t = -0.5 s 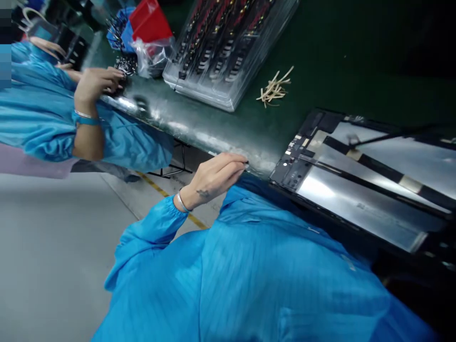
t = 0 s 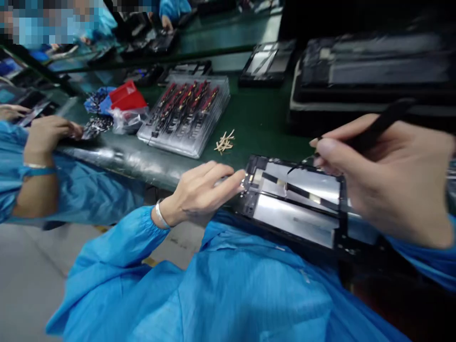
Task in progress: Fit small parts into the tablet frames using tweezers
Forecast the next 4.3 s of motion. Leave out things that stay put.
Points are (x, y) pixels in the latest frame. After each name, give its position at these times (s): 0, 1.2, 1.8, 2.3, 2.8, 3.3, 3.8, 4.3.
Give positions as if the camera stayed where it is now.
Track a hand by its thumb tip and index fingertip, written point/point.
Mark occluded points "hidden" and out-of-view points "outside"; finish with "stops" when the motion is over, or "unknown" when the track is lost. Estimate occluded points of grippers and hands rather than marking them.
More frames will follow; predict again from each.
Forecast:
black tweezers: hidden (365, 147) (339, 145) (332, 169) (379, 155) (374, 186) (366, 182) (366, 183)
black tablet frame: (267, 62) (267, 62) (246, 33) outside (420, 41) stops
thin black flex cable: hidden (312, 131) (296, 134) (279, 153) (305, 144) (323, 181) (320, 179) (320, 178)
left hand: (242, 190)/(244, 180) (233, 57)/(228, 57) (230, 36)/(223, 36) outside outside (284, 139)/(293, 141) (291, 174)/(303, 172) (290, 175)/(301, 177)

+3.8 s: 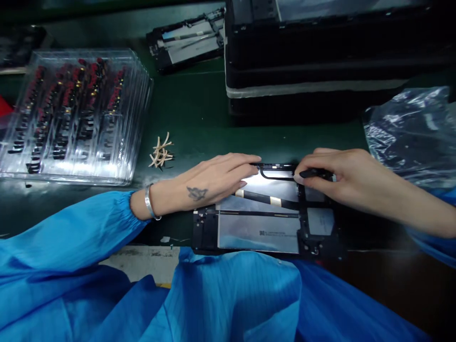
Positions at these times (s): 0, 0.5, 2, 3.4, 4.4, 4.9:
black tweezers: (315, 174) (314, 173) (315, 172) hidden outside outside
black tablet frame: (265, 210) (265, 210) (265, 210) (258, 210) hidden (414, 170)
left hand: (245, 184)/(257, 175) (245, 183)/(257, 180) (244, 183)/(263, 174) (269, 165)/(274, 163) (314, 125)/(297, 129) (324, 134)/(259, 172)
right hand: (292, 175)/(292, 178) (293, 176)/(294, 179) (296, 173)/(296, 179) (439, 319)/(283, 250) (403, 229)/(412, 195) (422, 192)/(438, 151)

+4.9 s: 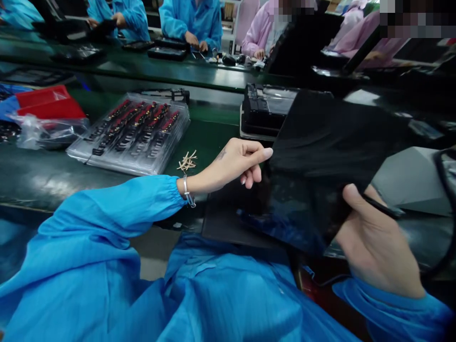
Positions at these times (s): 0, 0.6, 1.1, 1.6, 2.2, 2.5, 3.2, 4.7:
black tweezers: (378, 206) (350, 201) (351, 202) (352, 204) hidden hidden (271, 227) (375, 136)
black tablet frame: (324, 171) (296, 183) (295, 185) (300, 181) (343, 150) (281, 184) (265, 214) (219, 98)
left hand: (287, 148)/(260, 168) (267, 156)/(253, 172) (265, 156)/(252, 171) (265, 158)/(252, 173) (272, 158)/(262, 162) (264, 169)/(263, 164) (215, 182)/(215, 174) (206, 84)/(201, 86)
right hand: (335, 187)/(337, 169) (320, 184)/(319, 174) (321, 185)/(319, 172) (322, 184)/(325, 173) unknown

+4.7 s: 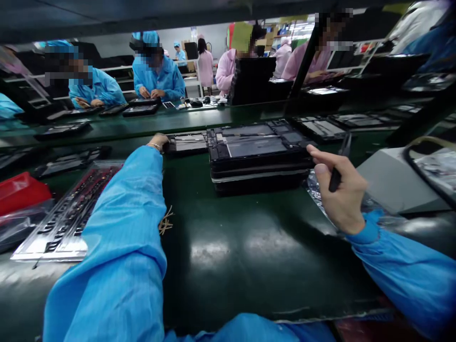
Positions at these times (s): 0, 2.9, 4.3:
black tweezers: (340, 163) outside (355, 223)
black tablet frame: (260, 143) (260, 143) (267, 268)
left hand: (176, 134)/(172, 136) (299, 242)/(323, 215) (231, 220)/(233, 213)
right hand: (317, 168)/(313, 149) outside (296, 215)/(288, 212)

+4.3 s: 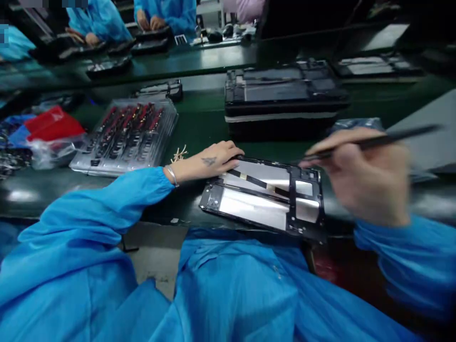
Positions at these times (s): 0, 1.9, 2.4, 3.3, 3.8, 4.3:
black tweezers: (370, 143) hidden hidden (247, 140) (246, 159) (245, 151)
black tablet frame: (265, 195) (246, 203) stops
thin black flex cable: hidden hidden hidden (230, 143) (229, 148) (233, 162)
beige backing strip: hidden hidden hidden (228, 135) (229, 142) (181, 151)
left hand: (239, 161)/(243, 157) (193, 146)/(195, 149) (147, 123)/(148, 119) (241, 182)/(242, 177) (224, 154)/(222, 159) (165, 157)/(172, 161)

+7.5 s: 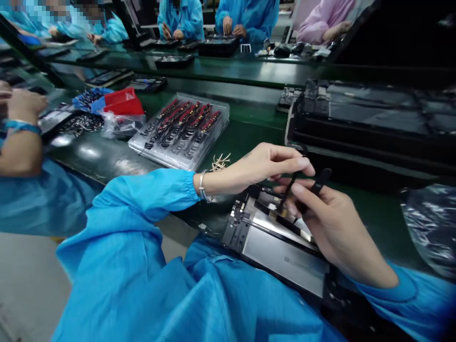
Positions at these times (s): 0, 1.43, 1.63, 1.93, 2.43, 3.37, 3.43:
black tweezers: (315, 188) hidden hidden hidden (370, 181) (356, 220) (355, 226)
thin black flex cable: (289, 187) (273, 209) (279, 204) (287, 198) (299, 189) (303, 204) (304, 210)
left hand: (321, 164)/(310, 178) (246, 190)/(251, 192) (197, 224)/(202, 224) (203, 235)/(207, 233) (264, 215)/(264, 202) (282, 205)/(268, 206) (281, 205)/(266, 206)

